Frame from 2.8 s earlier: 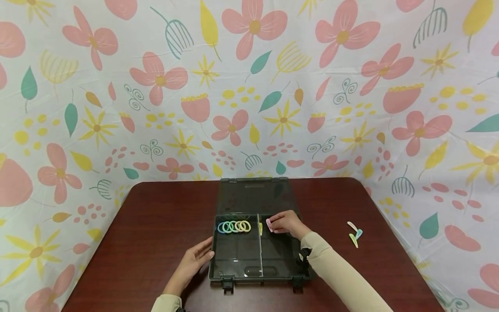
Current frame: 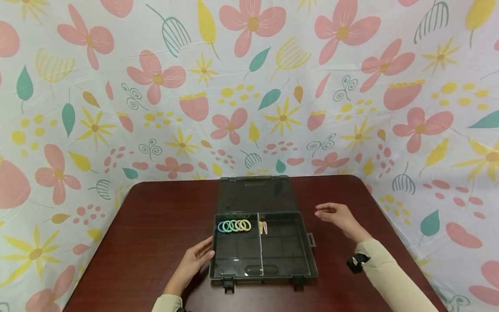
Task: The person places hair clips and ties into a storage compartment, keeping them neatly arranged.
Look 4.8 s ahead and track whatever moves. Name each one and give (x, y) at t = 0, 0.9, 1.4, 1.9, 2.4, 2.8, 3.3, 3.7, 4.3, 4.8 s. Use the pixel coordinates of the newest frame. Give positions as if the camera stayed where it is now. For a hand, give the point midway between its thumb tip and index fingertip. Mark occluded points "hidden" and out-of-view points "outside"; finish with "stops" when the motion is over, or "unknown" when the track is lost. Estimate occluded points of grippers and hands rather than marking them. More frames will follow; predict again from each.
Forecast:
light green hair clip: (354, 238) (354, 238) (354, 237) (354, 236) (351, 231) (341, 221) (322, 210) (306, 207) (282, 213) (273, 222)
right hand: (325, 210) (366, 230) (364, 233) (364, 234) (360, 229) (349, 218) (332, 207) (315, 204) (291, 211) (282, 220)

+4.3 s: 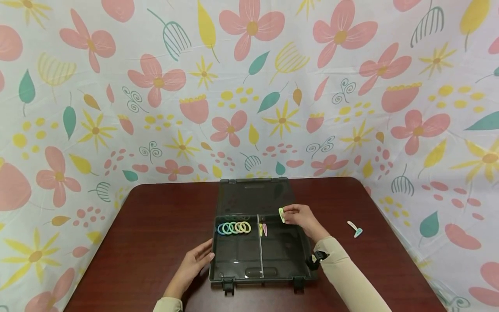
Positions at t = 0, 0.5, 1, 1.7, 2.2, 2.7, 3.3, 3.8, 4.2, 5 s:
light green hair clip: (281, 215) (272, 224) (270, 227) stops
right hand: (291, 213) (282, 222) (280, 226) (278, 227) (278, 228) (281, 222) (310, 207) (346, 206) (365, 219) (369, 230)

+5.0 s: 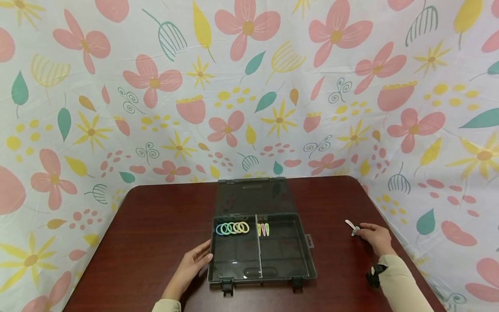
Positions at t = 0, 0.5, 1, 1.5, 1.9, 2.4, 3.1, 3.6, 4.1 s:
light blue hair clip: (356, 231) (357, 229) (357, 227) (355, 222) (342, 211) (313, 205) (279, 212) (273, 222) (272, 226)
right hand: (366, 228) (367, 229) (367, 229) (361, 222) (350, 210) (323, 204) (289, 211) (282, 222) (281, 226)

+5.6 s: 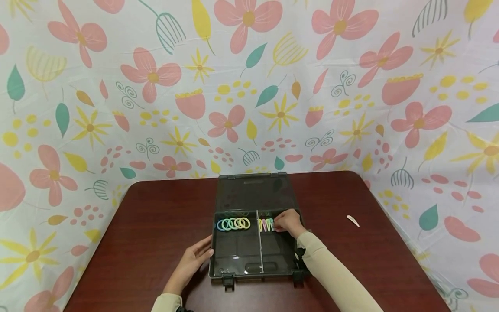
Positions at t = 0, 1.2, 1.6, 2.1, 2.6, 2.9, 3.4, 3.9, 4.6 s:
pale pinkish-white hair clip: (353, 220) (353, 220) (353, 220) (353, 220) (352, 220) (351, 220) (350, 220) (342, 214) (325, 205)
right hand: (281, 223) (326, 196) (351, 196) (361, 210) (362, 219) (359, 219) (360, 217) (351, 212) (335, 202)

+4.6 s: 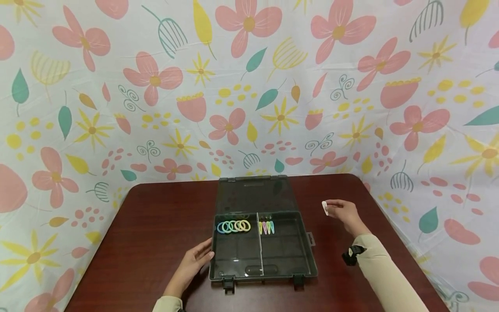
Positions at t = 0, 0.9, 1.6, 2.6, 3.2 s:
pale pinkish-white hair clip: (325, 207) (293, 205) (277, 218) (277, 225) (275, 225)
right hand: (334, 204) (302, 203) (286, 216) (285, 223) (285, 224)

